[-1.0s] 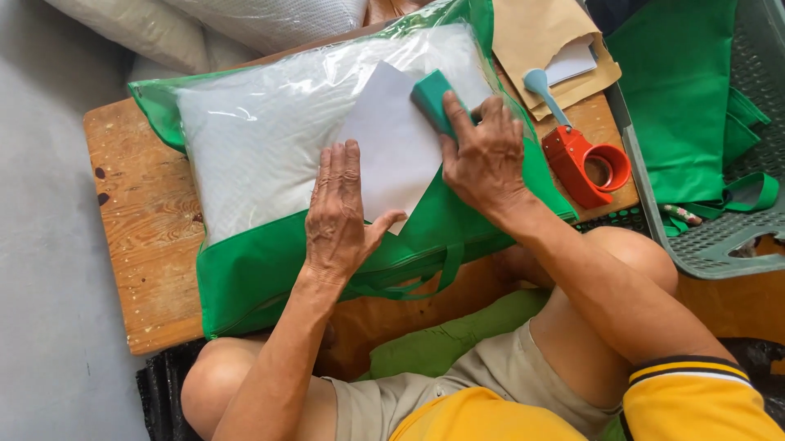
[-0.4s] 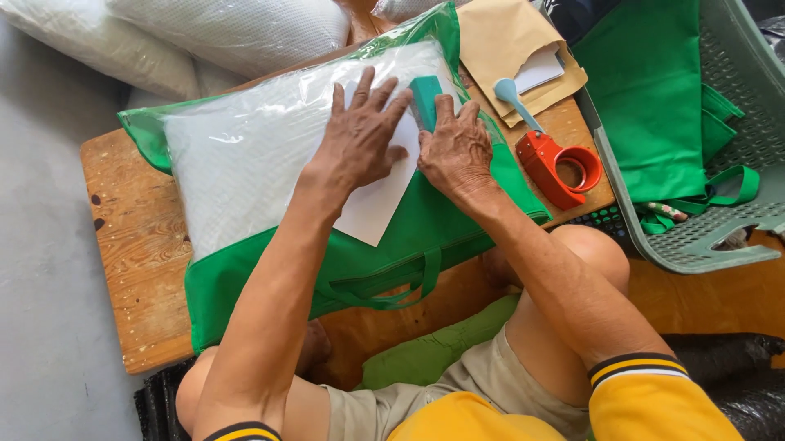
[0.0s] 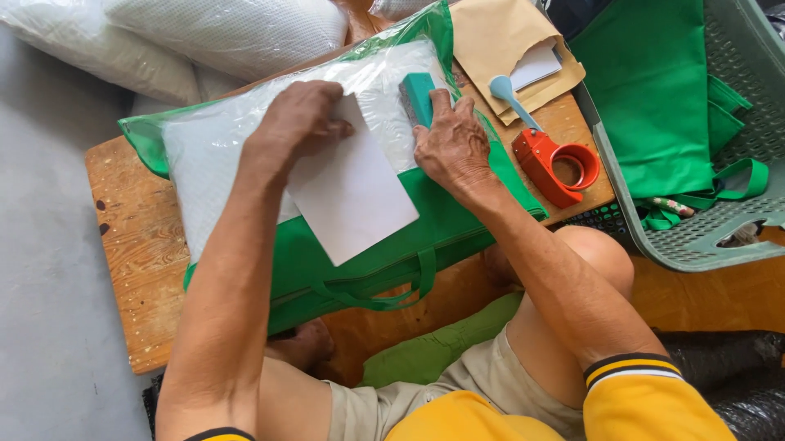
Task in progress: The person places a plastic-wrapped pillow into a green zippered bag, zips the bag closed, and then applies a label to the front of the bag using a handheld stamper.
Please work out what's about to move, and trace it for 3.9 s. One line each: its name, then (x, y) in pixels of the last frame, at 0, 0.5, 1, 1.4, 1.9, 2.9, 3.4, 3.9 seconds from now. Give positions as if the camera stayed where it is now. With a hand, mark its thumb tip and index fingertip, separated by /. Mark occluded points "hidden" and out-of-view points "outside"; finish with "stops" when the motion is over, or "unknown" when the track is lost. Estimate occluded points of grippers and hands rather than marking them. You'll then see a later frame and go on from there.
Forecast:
white paper label with COZY print: (346, 181) (340, 150) (339, 160) (339, 162) (341, 161) (336, 164) (317, 158) (416, 193)
teal rectangular block: (421, 102) (294, 148) (362, 68) (332, 134) (330, 198) (527, 55) (509, 78) (509, 78)
left hand: (348, 130)/(332, 117) (301, 176)/(286, 174) (304, 187)/(293, 189) (308, 184)/(296, 188) (307, 186)/(296, 189) (303, 193)/(290, 181) (290, 192)/(271, 190) (379, 258)/(387, 268)
right hand: (418, 125)/(436, 92) (319, 161)/(295, 129) (368, 90)/(364, 62) (353, 156)/(335, 127) (347, 221)/(325, 187) (528, 78)/(540, 52) (453, 94)/(461, 80) (448, 221)/(443, 207)

